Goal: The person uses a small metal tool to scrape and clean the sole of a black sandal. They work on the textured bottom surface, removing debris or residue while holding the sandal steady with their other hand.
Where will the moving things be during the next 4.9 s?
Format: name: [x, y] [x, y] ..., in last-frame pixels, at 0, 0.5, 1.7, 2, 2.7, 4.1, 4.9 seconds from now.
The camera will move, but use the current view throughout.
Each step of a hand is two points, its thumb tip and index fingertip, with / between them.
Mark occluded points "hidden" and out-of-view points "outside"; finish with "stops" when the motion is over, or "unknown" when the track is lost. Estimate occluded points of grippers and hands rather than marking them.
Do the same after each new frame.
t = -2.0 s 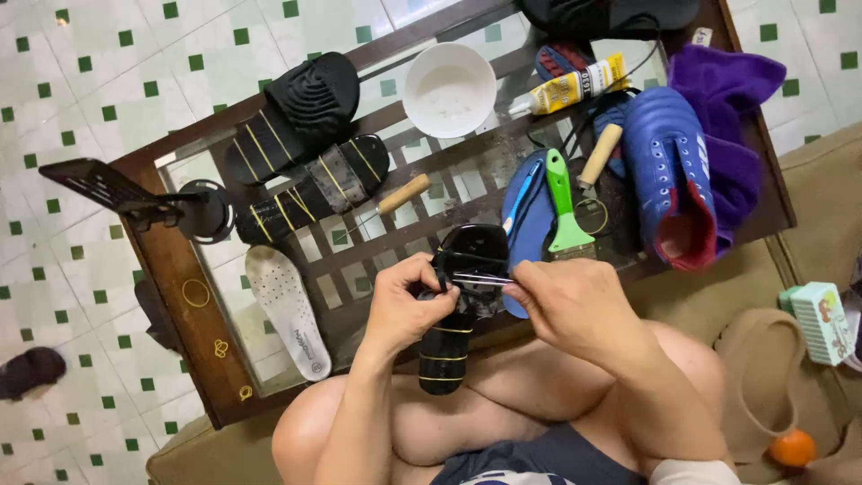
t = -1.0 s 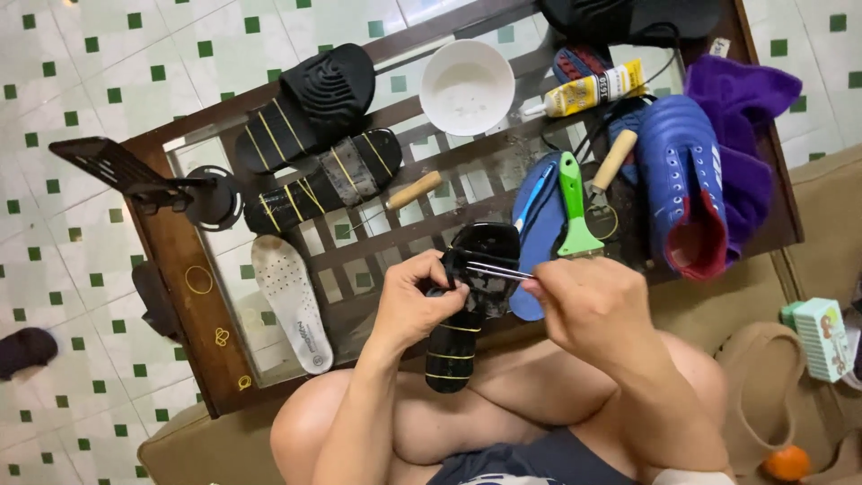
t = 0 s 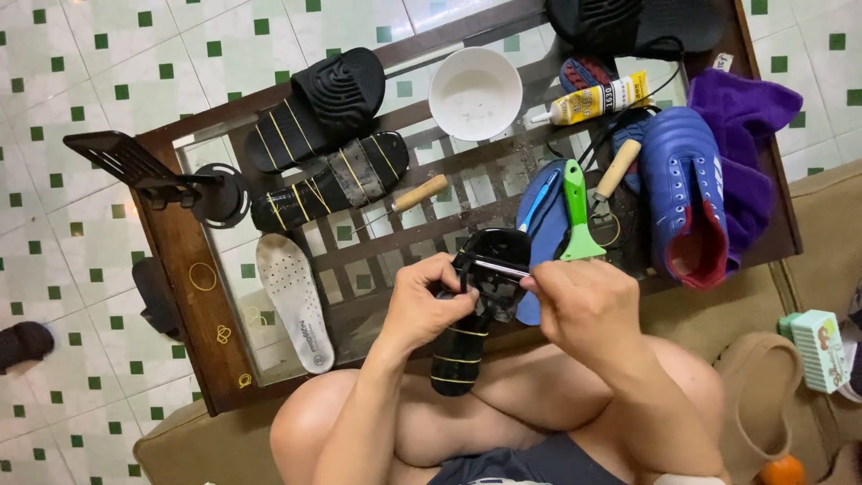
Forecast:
black strappy sandal with yellow rubber bands: [477, 311] [469, 304] [466, 301] [467, 305] [471, 302] [477, 279] [482, 288]
metal tweezers: [508, 271] [498, 285] [494, 283] [496, 283] [521, 272] [465, 311] [465, 332]
left hand: [475, 296]/[461, 297] [466, 289]/[451, 293] [462, 286]/[446, 290] [465, 289]/[451, 293] [466, 286]/[453, 287] [469, 277]/[456, 286] [471, 285]/[458, 291]
right hand: [534, 270]/[544, 290] [521, 285]/[541, 302] [514, 283]/[535, 300] [516, 280]/[535, 301] [540, 285]/[548, 278] [488, 286]/[486, 274] [491, 308]/[479, 290]

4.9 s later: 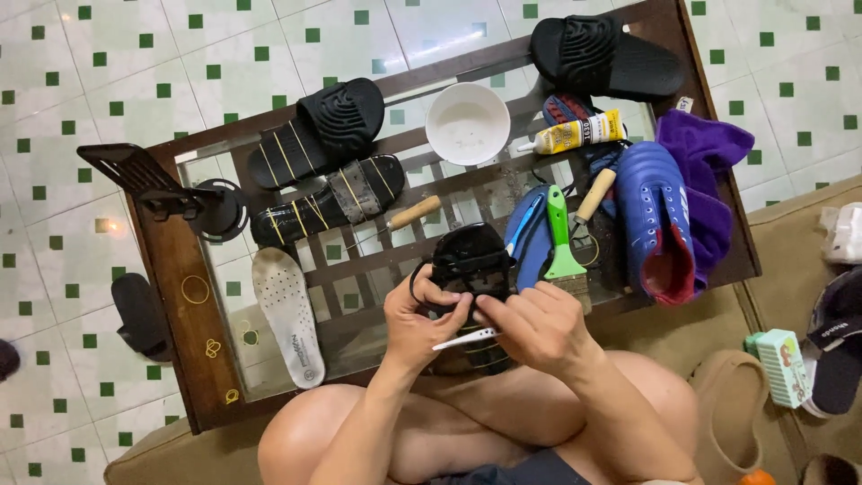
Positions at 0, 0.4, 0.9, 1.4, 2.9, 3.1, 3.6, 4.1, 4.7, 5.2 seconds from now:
black strappy sandal with yellow rubber bands: [480, 298] [475, 300] [479, 297] [476, 306] [475, 310] [481, 316] [474, 310] [479, 315] stops
metal tweezers: [466, 338] [513, 284] [500, 288] [494, 288] [496, 288] [498, 281] [498, 291] [499, 287] [502, 280] [504, 296]
right hand: [491, 315]/[478, 299] [536, 293]/[534, 289] [523, 287]/[537, 301] [523, 283]/[529, 304] [518, 283]/[531, 303] [519, 282]/[530, 300] [518, 293]/[536, 306] [520, 285]/[530, 302] [519, 279]/[534, 296] [521, 293]/[538, 309]

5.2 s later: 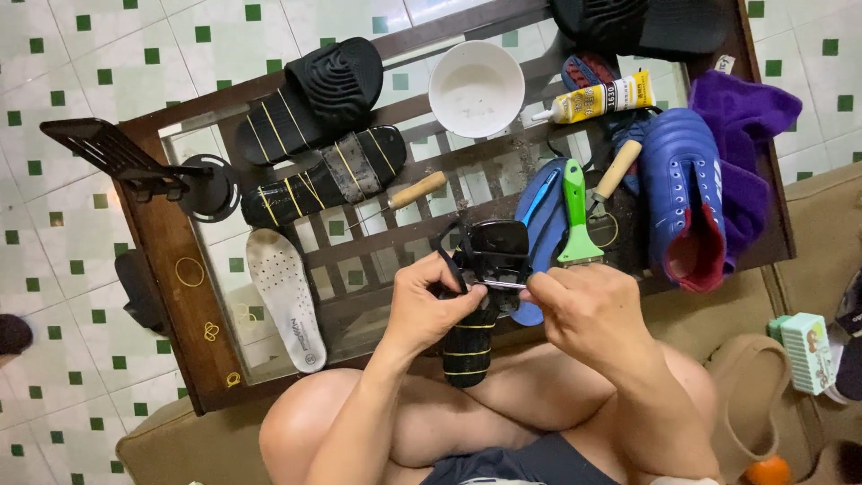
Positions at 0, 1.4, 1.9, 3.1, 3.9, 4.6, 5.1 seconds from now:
black strappy sandal with yellow rubber bands: [483, 303] [477, 282] [478, 282] [486, 291] [489, 305] [479, 290] [488, 304]
metal tweezers: [509, 286] [486, 299] [465, 306] [506, 278] [505, 275] [515, 277] [509, 283]
left hand: [479, 293]/[462, 299] [474, 271]/[453, 283] [481, 276]/[459, 284] [485, 285]/[466, 293] [485, 294]/[461, 298] [479, 281]/[457, 292] [497, 292]/[468, 298]
right hand: [528, 283]/[546, 301] [496, 284]/[496, 274] [486, 287]/[484, 276] [526, 274]/[537, 289] [533, 271]/[530, 286] [540, 278]/[547, 280] [529, 279]/[537, 291]

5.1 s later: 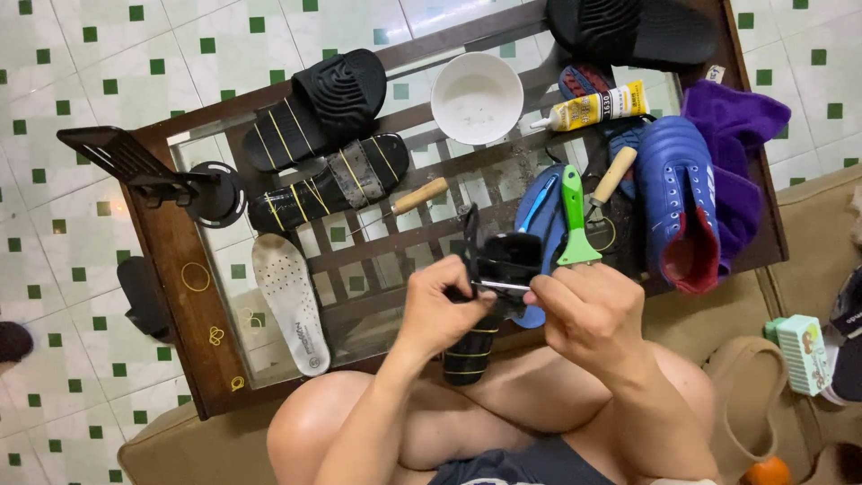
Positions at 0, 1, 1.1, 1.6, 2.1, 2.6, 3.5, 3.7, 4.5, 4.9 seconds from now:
black strappy sandal with yellow rubber bands: [489, 309] [488, 290] [490, 290] [487, 294] [487, 298] [487, 291] [481, 281] stops
metal tweezers: [509, 287] [520, 282] [517, 282] [517, 282] [511, 285] [527, 273] [548, 269] [516, 260] [467, 305] [480, 289]
left hand: [498, 297]/[469, 303] [486, 282]/[467, 292] [488, 283]/[469, 293] [486, 288]/[469, 297] [488, 291]/[469, 302] [486, 285]/[468, 295] [478, 275]/[459, 286] stops
right hand: [529, 283]/[537, 295] [564, 292]/[553, 296] [562, 288]/[549, 295] [546, 285]/[550, 288] [532, 279]/[542, 293] [555, 284]/[558, 279] [556, 284]/[555, 265] [512, 275]/[514, 259] [499, 292]/[487, 283] [504, 298]/[501, 284]

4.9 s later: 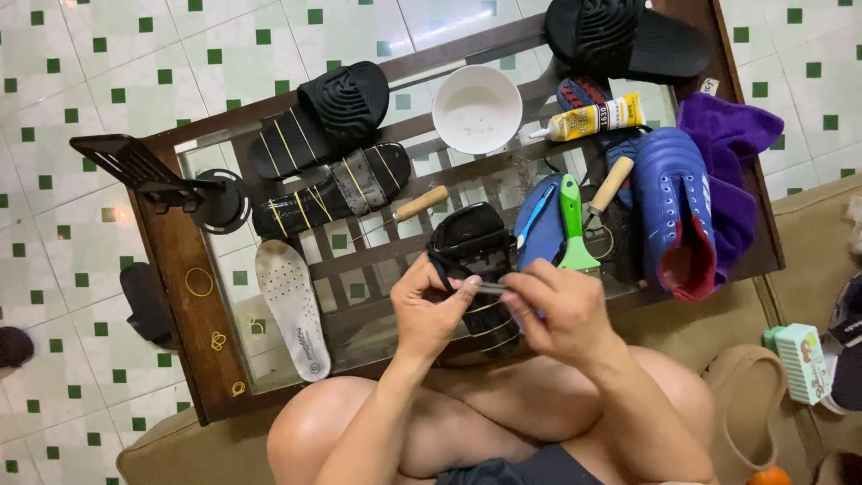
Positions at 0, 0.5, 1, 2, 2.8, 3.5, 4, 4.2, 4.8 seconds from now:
black strappy sandal with yellow rubber bands: [485, 280] [484, 295] [480, 301] [481, 301] [483, 306] stops
metal tweezers: [482, 287] [503, 285] [498, 282] [500, 289] [509, 281] [501, 286] [510, 279] [506, 289] [502, 286]
left hand: [479, 278]/[460, 290] [485, 291]/[465, 300] [480, 296]/[459, 302] stops
right hand: [506, 295]/[503, 282] [524, 283]/[537, 294] [520, 279]/[530, 295] [520, 284]/[540, 302] [533, 280]/[549, 299] [521, 282]/[534, 300] [531, 280]/[549, 295] [529, 287]/[549, 302] [529, 282]/[537, 304]

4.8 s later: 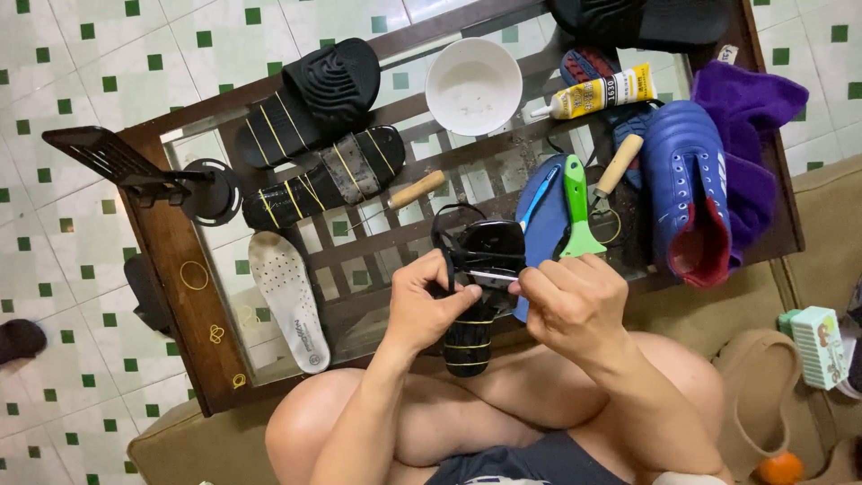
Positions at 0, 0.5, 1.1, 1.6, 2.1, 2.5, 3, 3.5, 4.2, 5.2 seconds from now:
metal tweezers: [498, 278] [514, 271] [498, 283] [504, 270] [510, 279] [501, 280] [510, 265] [521, 256] [505, 279] [550, 242]
right hand: [526, 274]/[534, 295] [537, 273]/[550, 286] [518, 280]/[536, 296] [532, 267]/[539, 287] [532, 281]/[553, 292] [521, 275]/[542, 296] [534, 263]/[548, 283] [542, 264]/[556, 273] [526, 274]/[547, 296] [572, 249]/[577, 269]

